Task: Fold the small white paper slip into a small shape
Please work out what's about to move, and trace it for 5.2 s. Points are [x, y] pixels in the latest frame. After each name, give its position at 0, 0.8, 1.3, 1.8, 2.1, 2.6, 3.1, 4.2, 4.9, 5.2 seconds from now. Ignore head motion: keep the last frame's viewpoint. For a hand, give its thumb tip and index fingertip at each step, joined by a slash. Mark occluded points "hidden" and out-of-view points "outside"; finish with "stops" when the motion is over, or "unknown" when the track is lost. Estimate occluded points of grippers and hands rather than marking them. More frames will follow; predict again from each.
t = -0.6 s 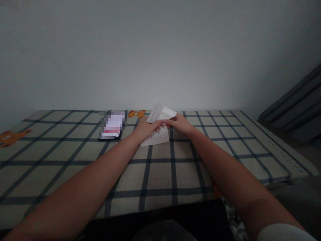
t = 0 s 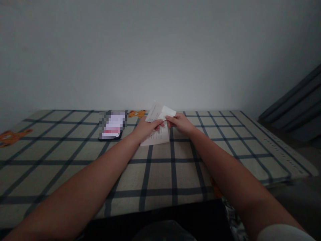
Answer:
small folded white paper slip: [160, 112] [161, 110] [165, 117] [163, 122] [163, 121] [159, 122] [159, 121] [163, 122] stops
left hand: [162, 121]/[162, 124] [159, 116]/[156, 119] [160, 114]/[160, 117] [158, 117]/[158, 119] [160, 117]/[160, 119] [157, 115]/[157, 118] [160, 115]/[160, 118] [164, 121]/[163, 118] stops
right hand: [166, 117]/[168, 123] [165, 120]/[165, 123] [165, 123]/[165, 121] [167, 117]/[165, 116] [168, 116]/[165, 111] [168, 121]/[159, 118] [169, 123]/[160, 118] [165, 121]/[166, 121] [165, 122]/[166, 124] [165, 123]/[166, 124]

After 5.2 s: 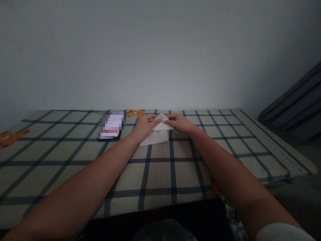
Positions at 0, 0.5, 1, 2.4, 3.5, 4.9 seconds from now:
small folded white paper slip: [162, 123] [163, 125] [164, 127] [165, 125] [161, 115] [159, 120]
right hand: [164, 122]/[165, 124] [164, 119]/[166, 121] [164, 117]/[166, 120] [168, 111]/[174, 119] [165, 117]/[166, 116] [165, 117]/[167, 117]

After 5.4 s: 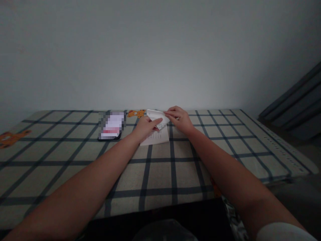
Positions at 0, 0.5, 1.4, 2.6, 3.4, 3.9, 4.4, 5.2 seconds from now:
left hand: [163, 120]/[162, 119] [161, 117]/[160, 116] [161, 118]/[161, 116] [158, 112]/[158, 117] [160, 116]/[158, 115] [157, 114]/[157, 117] [152, 109]/[154, 117] [160, 119]/[159, 118]
right hand: [166, 115]/[162, 114] [165, 118]/[160, 111] [165, 119]/[161, 118] [165, 116]/[167, 119] [163, 119]/[164, 121] stops

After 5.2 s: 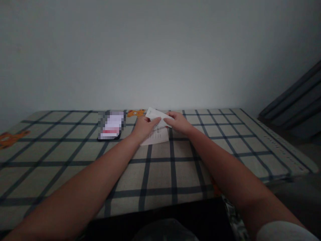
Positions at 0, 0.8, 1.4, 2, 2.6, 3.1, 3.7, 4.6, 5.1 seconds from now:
small folded white paper slip: [159, 116] [157, 114] [158, 116] [159, 116] [161, 114] [163, 112] stops
left hand: [160, 119]/[159, 118] [157, 114]/[156, 115] [157, 116]/[155, 115] [157, 113]/[156, 116] [155, 111]/[153, 116] [155, 113]/[155, 112] [160, 118]/[158, 113] [158, 114]/[157, 118] [160, 118]/[158, 110]
right hand: [164, 120]/[164, 122] [165, 116]/[166, 120] [163, 119]/[166, 123] [165, 117]/[167, 121] [169, 110]/[172, 114] [173, 109]/[173, 110] [172, 113]/[173, 110] [170, 108]/[172, 112] [169, 110]/[171, 110]

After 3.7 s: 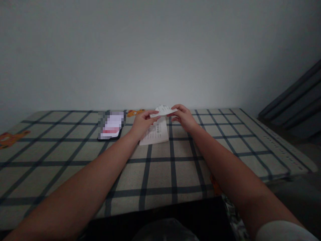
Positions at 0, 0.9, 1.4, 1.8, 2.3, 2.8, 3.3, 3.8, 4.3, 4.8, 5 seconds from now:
small folded white paper slip: [164, 110] [163, 111] [163, 113] [161, 119] [161, 125] [163, 123] [162, 122] [161, 119] [160, 117] [157, 114] [157, 114]
left hand: [160, 118]/[158, 113] [158, 114]/[157, 117] [160, 118]/[158, 110] [165, 121]/[163, 122] [163, 126]/[162, 125] [164, 124]/[162, 126] [163, 122]/[161, 126] [163, 120]/[161, 124] [161, 118]/[159, 122] [159, 116]/[158, 121] [159, 115]/[157, 121]
right hand: [172, 113]/[173, 110] [170, 108]/[172, 112] [169, 110]/[171, 110] [167, 112]/[167, 107] [166, 113]/[169, 119] [165, 114]/[168, 121] [163, 117]/[167, 123] [163, 118]/[167, 124] [163, 119]/[166, 124] stops

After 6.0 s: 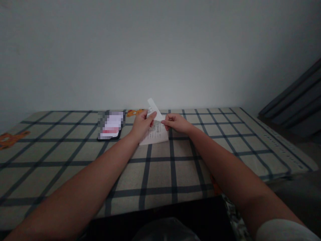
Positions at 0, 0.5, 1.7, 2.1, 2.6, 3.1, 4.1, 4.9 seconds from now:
small folded white paper slip: [155, 112] [159, 114] [160, 116] [160, 115] [162, 119] [165, 121] [167, 122] [165, 121]
left hand: [156, 113]/[152, 120] [161, 116]/[157, 115] [162, 118]/[161, 112] [161, 118]/[161, 111] [161, 122]/[161, 112] [162, 126]/[165, 115] [163, 118]/[164, 118] [161, 116]/[162, 115]
right hand: [161, 122]/[167, 126] [162, 119]/[166, 120] [162, 122]/[164, 122] [163, 121]/[164, 120] [167, 122]/[163, 114] [167, 120]/[164, 115] [164, 121]/[165, 117] [165, 117]/[165, 113]

